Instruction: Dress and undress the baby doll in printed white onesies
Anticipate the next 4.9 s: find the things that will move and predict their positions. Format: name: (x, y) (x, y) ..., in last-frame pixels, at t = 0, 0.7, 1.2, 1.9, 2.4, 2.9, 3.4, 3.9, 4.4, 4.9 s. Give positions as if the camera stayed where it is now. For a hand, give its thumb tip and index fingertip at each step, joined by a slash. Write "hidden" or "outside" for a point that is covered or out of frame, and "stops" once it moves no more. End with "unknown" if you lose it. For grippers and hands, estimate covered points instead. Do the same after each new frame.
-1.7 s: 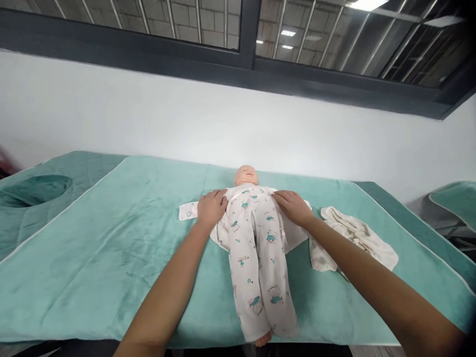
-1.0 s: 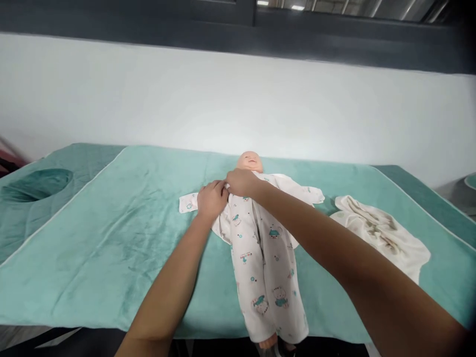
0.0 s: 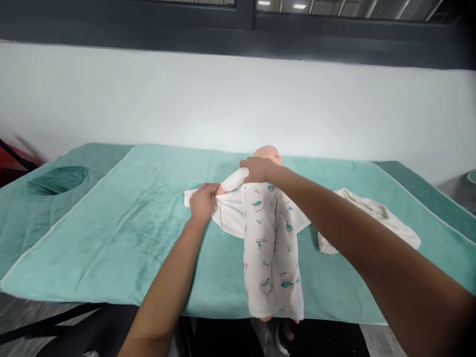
baby doll: (266, 203) (262, 206) (259, 199) (249, 202) (246, 201) (235, 197) (249, 201) (255, 198) stops
white baby pants with teal print: (271, 248) (271, 248) (271, 248) (271, 248) (271, 248) (271, 248) (271, 248) (259, 244) (260, 245) (259, 248)
white baby top with teal print: (231, 213) (226, 212) (295, 206) (285, 197) (287, 200) (278, 197) (285, 203) (292, 202) stops
left hand: (211, 192)/(219, 186) (213, 199)/(211, 187) (218, 194)/(222, 179) (271, 184)/(269, 177) (280, 179)/(280, 178) (269, 172)/(262, 162) (288, 191)/(285, 187) (233, 203)/(229, 188) (239, 219)/(230, 189) (232, 210)/(230, 207)
right hand: (245, 181)/(244, 173) (240, 180)/(237, 174) (297, 186)/(293, 182) (309, 179)/(304, 181) (307, 180)/(302, 181) (311, 179)/(305, 181) (310, 178)/(307, 178) (273, 202)/(272, 186) (272, 202)/(268, 189) (277, 195)/(278, 198)

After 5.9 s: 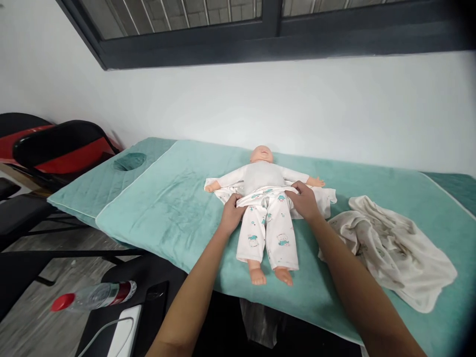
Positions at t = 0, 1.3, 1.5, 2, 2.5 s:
white baby pants with teal print: (266, 226) (277, 243) (275, 249) (290, 292) hidden
left hand: (247, 205)/(243, 202) (253, 239)/(247, 244) (256, 250)/(253, 233) (277, 304)/(276, 266) unknown
right hand: (287, 191)/(291, 194) (289, 228)/(284, 228) (296, 256)/(285, 231) (305, 297)/(296, 279) unknown

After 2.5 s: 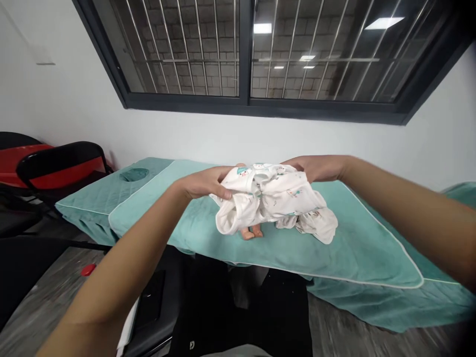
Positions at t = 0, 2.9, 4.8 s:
baby doll: (250, 228) (192, 181) (192, 179)
white baby pants with teal print: (264, 196) (214, 213) (166, 241)
white baby top with teal print: (265, 197) (265, 197) (194, 253)
left hand: (234, 196)/(244, 177) (180, 182)/(184, 190) (186, 235)/(168, 224)
right hand: (290, 183)/(276, 176) (205, 168)/(209, 168) (246, 209)/(242, 206)

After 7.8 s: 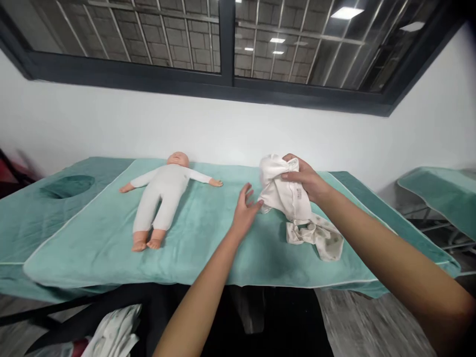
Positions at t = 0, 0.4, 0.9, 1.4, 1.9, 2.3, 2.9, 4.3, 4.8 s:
cream baby top with faint print: (284, 190) (229, 219) (212, 235) (234, 233) (212, 220) (215, 223) (239, 221) (249, 208) (243, 195)
left hand: (263, 203)/(252, 186) (233, 209)/(232, 185) (210, 212)/(220, 209) (233, 194)/(241, 192) (197, 185)/(199, 181) (195, 187)/(201, 180) (183, 183)/(202, 172) (213, 191)/(211, 191) (220, 187)/(220, 182)
right hand: (282, 177)/(284, 167) (242, 202)/(230, 195) (282, 231)/(275, 223) (244, 204)/(240, 199) (254, 194)/(256, 188) (253, 184)/(252, 183) (278, 188)/(265, 182) (276, 190)/(277, 195) (268, 184)/(271, 189)

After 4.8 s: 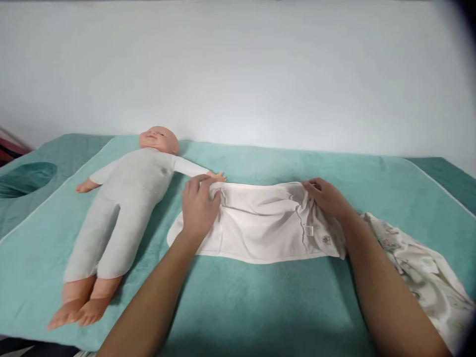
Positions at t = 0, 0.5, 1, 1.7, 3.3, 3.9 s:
baby doll: (132, 186) (132, 186) (132, 186) (132, 186) (194, 191) (275, 226)
cream baby top with faint print: (259, 222) (272, 227) (278, 253) (258, 254) (226, 275) (226, 275)
left hand: (219, 192)/(219, 181) (300, 264)/(302, 247) (295, 265)/(297, 254) (225, 268)/(230, 262) (133, 227)/(160, 203) (269, 272)/(266, 245)
right hand: (304, 185)/(306, 190) (340, 200)/(333, 195) (344, 191)/(335, 186) (262, 201)/(268, 187) (193, 154)/(200, 153) (283, 185)/(278, 175)

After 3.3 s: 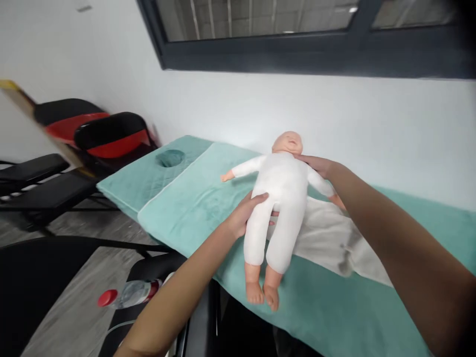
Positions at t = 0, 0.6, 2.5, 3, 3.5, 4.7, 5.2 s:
baby doll: (280, 188) (344, 236) (343, 238) (335, 236) (327, 234) (320, 228) (306, 224)
cream baby top with faint print: (327, 236) (327, 236) (335, 227) (340, 227) (347, 235) (374, 246) (365, 243)
left hand: (268, 196)/(270, 189) (346, 254)/(336, 242) (330, 194)/(324, 193) (356, 186)/(348, 186) (359, 204)/(352, 210) (334, 211)/(348, 196) (353, 211)/(358, 206)
right hand: (293, 164)/(289, 165) (357, 203)/(347, 195) (389, 236)/(383, 257) unknown

